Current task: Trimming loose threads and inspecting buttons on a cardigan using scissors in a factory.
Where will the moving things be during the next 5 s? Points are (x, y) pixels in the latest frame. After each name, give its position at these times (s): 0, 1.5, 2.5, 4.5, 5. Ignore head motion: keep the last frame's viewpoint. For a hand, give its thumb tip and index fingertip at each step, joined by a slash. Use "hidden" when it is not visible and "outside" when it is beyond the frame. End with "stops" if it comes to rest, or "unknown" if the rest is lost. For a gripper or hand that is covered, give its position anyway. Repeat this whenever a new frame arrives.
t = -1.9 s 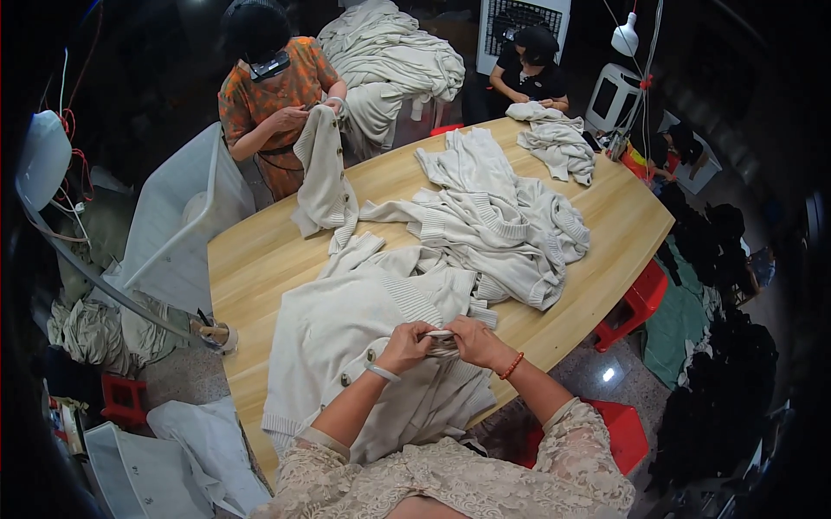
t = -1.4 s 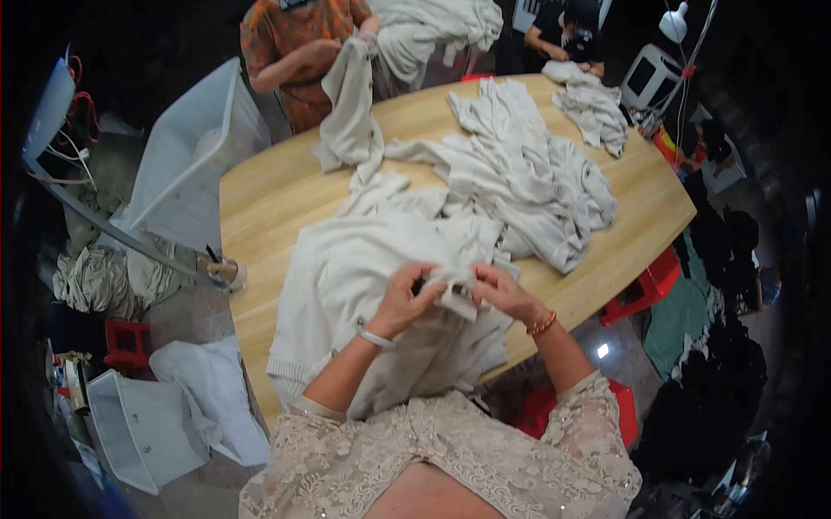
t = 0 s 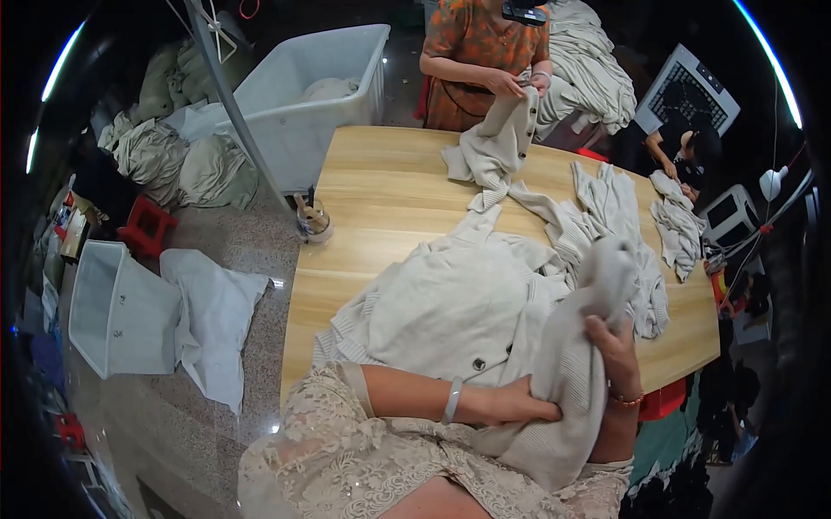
light grey knit cardigan with dark buttons: (487, 337) (461, 339) stops
left hand: (558, 411)/(573, 386) (373, 353)/(381, 345) (356, 414)/(353, 392) (392, 397)/(395, 395) (366, 359)/(363, 348)
right hand: (590, 318)/(584, 317) (539, 333)/(536, 321) (499, 326)/(513, 316) (405, 402)/(406, 394) (388, 395)/(385, 385)

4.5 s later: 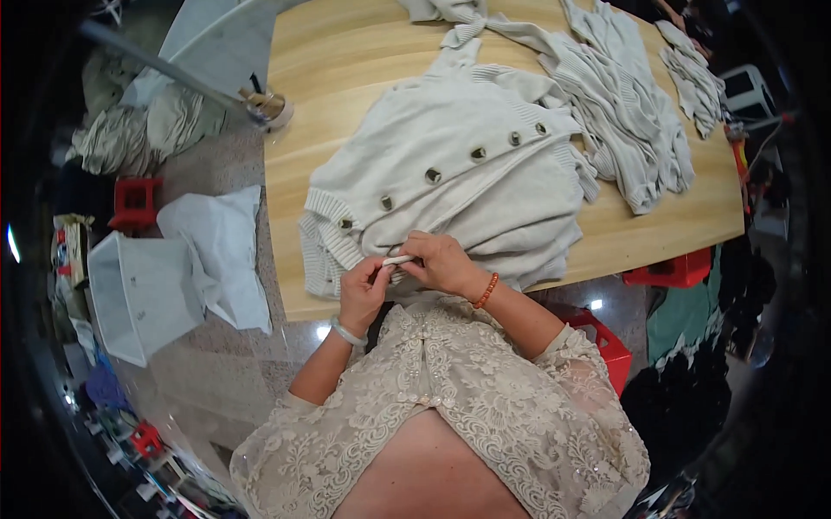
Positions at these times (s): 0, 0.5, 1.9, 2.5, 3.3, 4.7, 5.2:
left hand: (388, 266)/(392, 262) (354, 229)/(348, 218) (360, 236)/(364, 231) (361, 234)/(365, 230) (398, 209)/(395, 197) (395, 223)/(400, 218) (395, 221)/(401, 214)
right hand: (403, 269)/(402, 259) (381, 264)/(376, 254) (386, 238)/(374, 225) (391, 235)/(377, 224) (417, 230)/(416, 223) (427, 229)/(417, 221) (421, 229)/(415, 224)

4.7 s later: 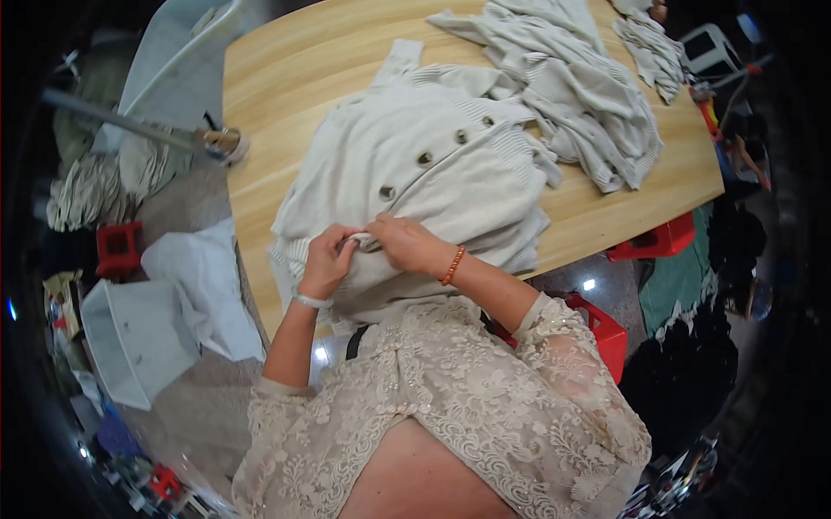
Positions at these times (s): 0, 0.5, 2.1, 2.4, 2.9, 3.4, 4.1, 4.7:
light grey knit cardigan with dark buttons: (409, 192) (402, 193) (423, 180) (429, 191) (431, 182) (421, 193) (404, 192) (405, 193)
left hand: (353, 242)/(357, 236) (352, 240)/(357, 233) (341, 248)/(340, 247) (340, 260)/(339, 259) (344, 258)/(343, 257) (348, 262)/(349, 259) stops
right hand: (385, 243)/(374, 237) (376, 244)/(370, 240) (398, 226)/(396, 209) (353, 257)/(360, 249) (356, 246)/(357, 244) (432, 239)/(431, 237) (371, 255)/(368, 235) (371, 243)/(371, 234)

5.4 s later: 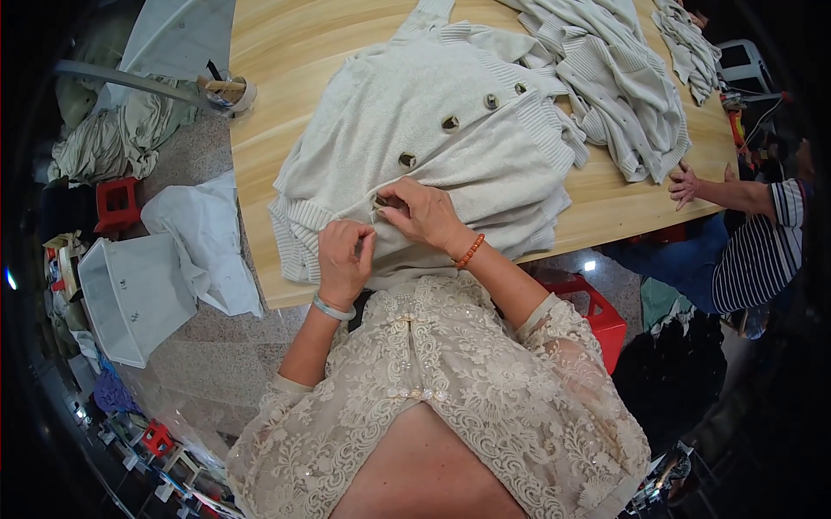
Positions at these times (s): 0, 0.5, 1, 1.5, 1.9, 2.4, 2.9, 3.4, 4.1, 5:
light grey knit cardigan with dark buttons: (426, 156) (426, 158) (425, 156) (425, 156) (426, 150) (438, 144) (448, 134) (449, 134) (423, 123) (427, 129)
left hand: (370, 237)/(368, 234) (359, 218)/(354, 200) (369, 217)/(368, 211) (357, 209)/(366, 206) (366, 210)/(374, 192) (372, 198)/(387, 179) (384, 175)/(404, 159) (389, 181)/(408, 162) (418, 204)/(422, 179) (418, 189)/(415, 155)
right hand: (384, 212)/(386, 196) (388, 210)/(388, 193) (386, 223)/(390, 200) (387, 215)/(382, 193) (397, 197)/(392, 177) (413, 183)/(401, 176) (415, 188)/(430, 167) (432, 183)/(432, 177) (434, 196)/(430, 195) (439, 158)/(433, 165)

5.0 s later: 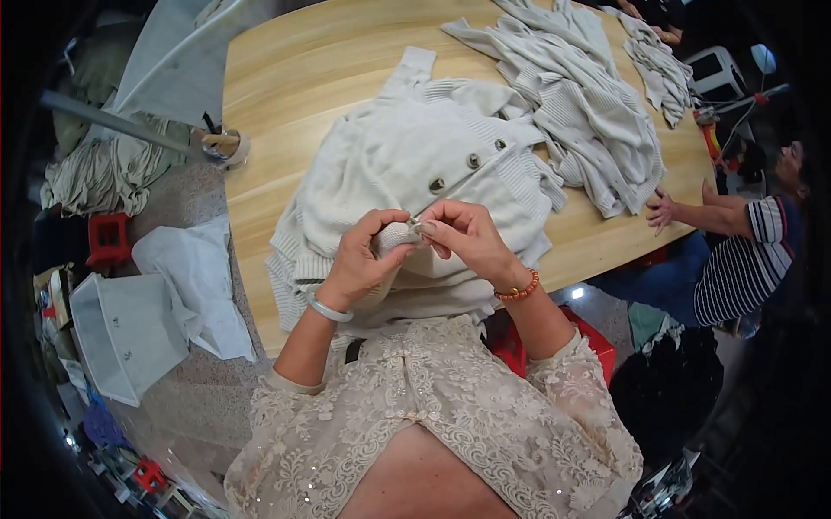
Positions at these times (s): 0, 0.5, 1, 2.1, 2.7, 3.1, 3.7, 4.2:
light grey knit cardigan with dark buttons: (415, 195) (424, 190) (458, 150) (469, 107) (463, 114) stops
left hand: (409, 250)/(405, 218) (409, 228)/(403, 208) (478, 80)/(459, 54) (471, 21)/(457, 9) (471, 17)/(461, 16) (472, 22)/(464, 22) (477, 24)/(469, 24) (479, 26)/(471, 26)
right hand: (428, 223)/(422, 229) (445, 211)/(437, 218) (534, 93)/(518, 95) (506, 22)/(498, 25) (493, 5)/(484, 8) (493, 5)/(489, 9) (498, 9)/(493, 13) (500, 12)/(493, 16)

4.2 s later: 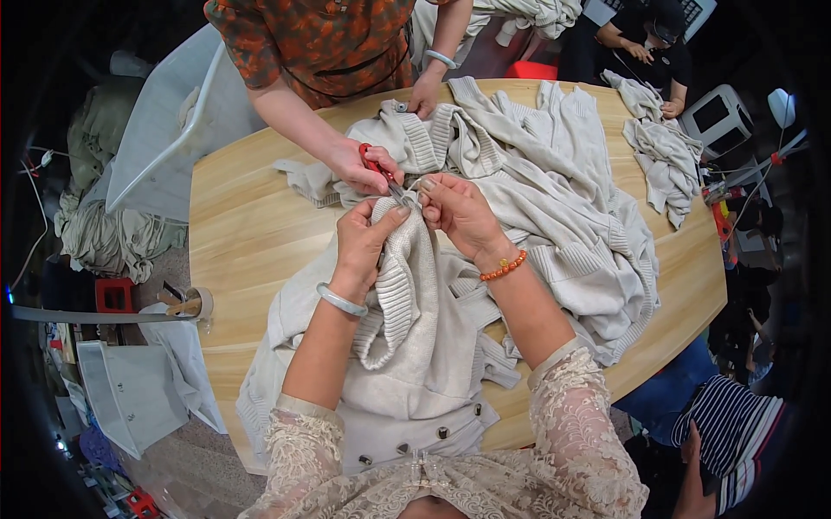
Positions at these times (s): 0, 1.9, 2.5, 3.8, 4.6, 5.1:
light grey knit cardigan with dark buttons: (403, 305) (362, 392) (362, 392) (363, 387) (365, 358) (316, 414)
left hand: (403, 208)/(398, 201) (276, 469)/(278, 411) (293, 471)/(282, 430) (309, 457)/(307, 447) (323, 447)/(317, 443) (204, 475)/(192, 472)
right hand: (430, 182)/(421, 188) (503, 465)/(509, 462) (419, 461)/(420, 455) (427, 404)/(413, 383) (403, 294)/(407, 284) (462, 338)/(467, 308)

